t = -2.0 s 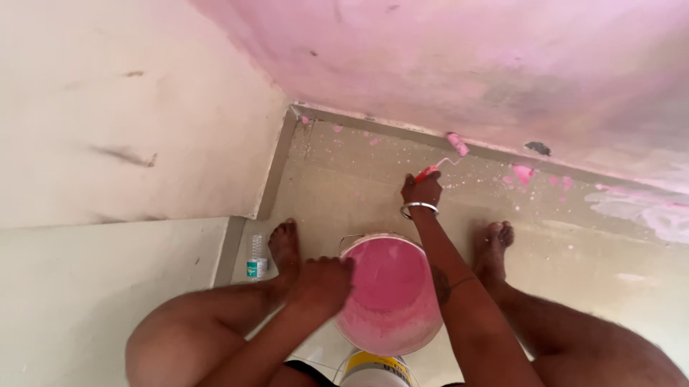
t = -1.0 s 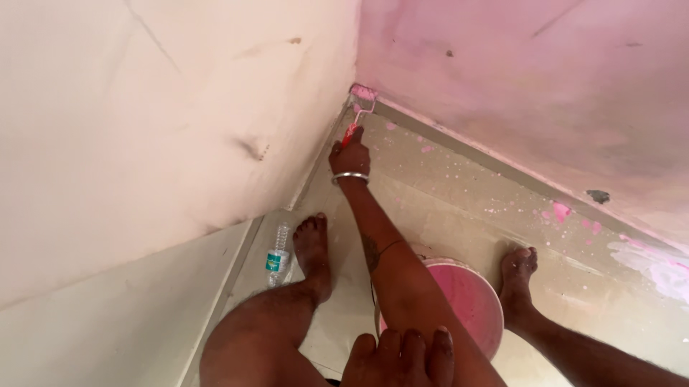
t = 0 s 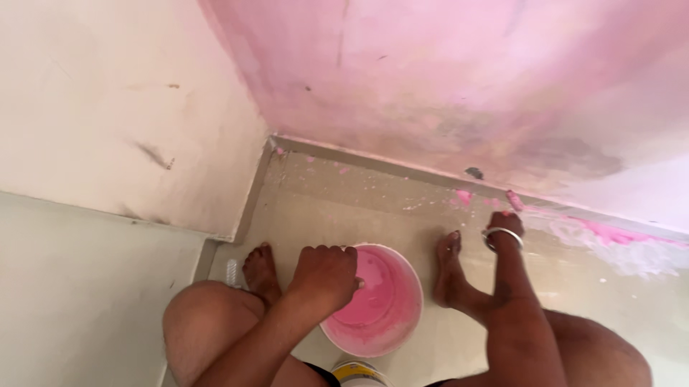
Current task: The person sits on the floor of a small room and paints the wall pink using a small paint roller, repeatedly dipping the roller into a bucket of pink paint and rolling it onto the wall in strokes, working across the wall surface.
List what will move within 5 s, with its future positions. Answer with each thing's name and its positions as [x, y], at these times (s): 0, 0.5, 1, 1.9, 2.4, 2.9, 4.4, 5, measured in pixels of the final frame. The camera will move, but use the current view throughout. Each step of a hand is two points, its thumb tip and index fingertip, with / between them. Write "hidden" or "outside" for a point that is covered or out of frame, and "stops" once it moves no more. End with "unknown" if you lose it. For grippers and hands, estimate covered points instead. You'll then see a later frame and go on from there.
small paint roller with red handle: [510, 209] [643, 163] outside [553, 92] [456, 176] [536, 120] [470, 189] [477, 141]
left hand: [362, 287]/[345, 266] [392, 268]/[376, 256] [397, 263]/[382, 252] [376, 273]/[363, 259] [374, 278]/[359, 263] [374, 277]/[363, 260] [385, 281]/[373, 274] [375, 282]/[364, 275]
right hand: [489, 222]/[494, 221] [628, 173]/[659, 164] outside [524, 138]/[554, 110] [442, 200]/[462, 176] [510, 146]/[544, 130] [461, 212]/[476, 185] [458, 168]/[485, 147]

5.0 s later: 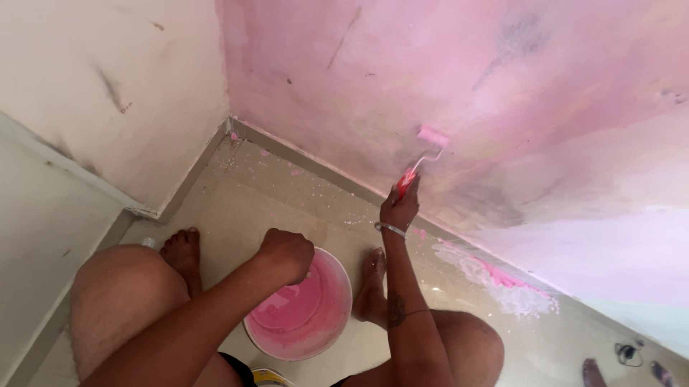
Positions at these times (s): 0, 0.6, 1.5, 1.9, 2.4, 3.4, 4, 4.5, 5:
small paint roller with red handle: [417, 164] [466, 135] [438, 161] [428, 157] [439, 149] [414, 154] [390, 165] [393, 161] [380, 150]
left hand: [304, 276]/[294, 267] [314, 275]/[309, 269] [317, 283]/[310, 274] [321, 283]/[312, 272] [305, 139]/[299, 132] [186, 108]/[171, 97] [205, 111]/[201, 99] [209, 108]/[204, 97] [210, 112]/[207, 102]
right hand: [397, 185]/[421, 171] [437, 161]/[434, 164] [412, 183]/[409, 182] [404, 177]/[405, 182] [413, 174]/[419, 175] [395, 179]/[399, 177] [373, 192]/[383, 195] [378, 191]/[392, 192] [376, 186]/[390, 184]

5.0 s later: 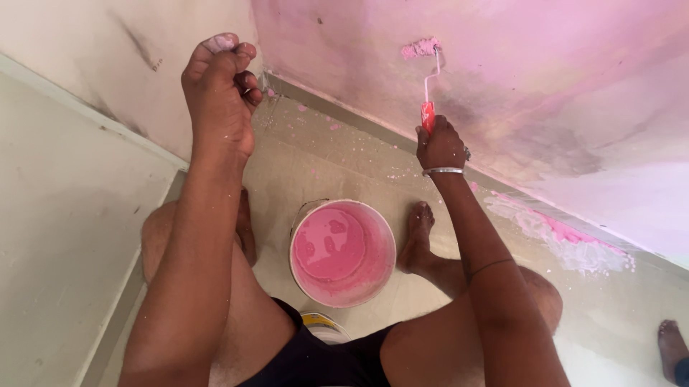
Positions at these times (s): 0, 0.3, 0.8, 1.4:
small paint roller with red handle: [426, 90] [443, 123] [406, 88] [406, 98]
right hand: [421, 131]/[437, 129] [435, 157]/[453, 155] [406, 125]/[422, 121] [408, 136]/[426, 130]

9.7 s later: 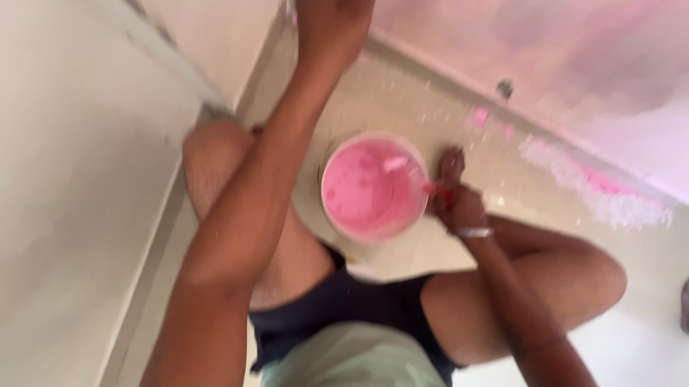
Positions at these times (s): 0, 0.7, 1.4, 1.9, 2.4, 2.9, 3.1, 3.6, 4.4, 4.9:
small paint roller with red handle: [420, 181] [396, 172] outside [470, 20] outside outside outside outside outside outside
right hand: [436, 195]/[437, 186] [427, 196]/[419, 180] [541, 25]/outside [437, 54]/[447, 46] [482, 11]/outside [442, 25]/[452, 17] outside [459, 9]/[463, 14] outside/[522, 1] [460, 41]/[469, 38]

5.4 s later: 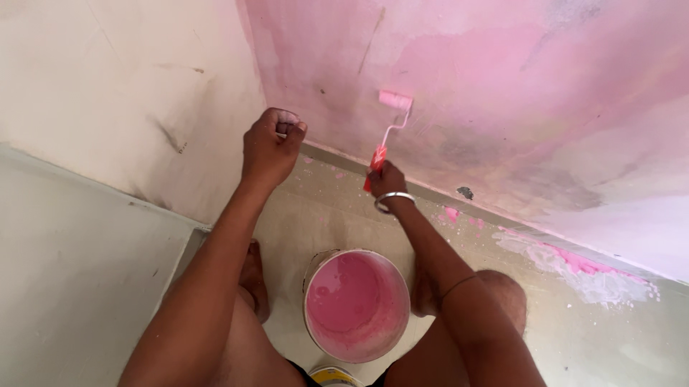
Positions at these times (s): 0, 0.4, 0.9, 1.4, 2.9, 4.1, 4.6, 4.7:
small paint roller with red handle: [384, 140] [425, 76] [385, 104] [375, 135] [441, 72] [434, 73] [389, 66] [379, 71]
left hand: [303, 124]/[294, 123] [305, 129]/[297, 125] [311, 128]/[303, 125] [303, 127]/[294, 125] [272, 109]/[264, 109] [250, 119]/[242, 117] [241, 122]/[235, 118] [242, 123]/[236, 120]
right hand: [367, 162]/[375, 163] [391, 120]/[393, 120] [367, 143]/[372, 144] [360, 164]/[368, 166] [422, 114]/[425, 121] [411, 104]/[417, 106] [372, 105]/[381, 97] [361, 108]/[371, 103]

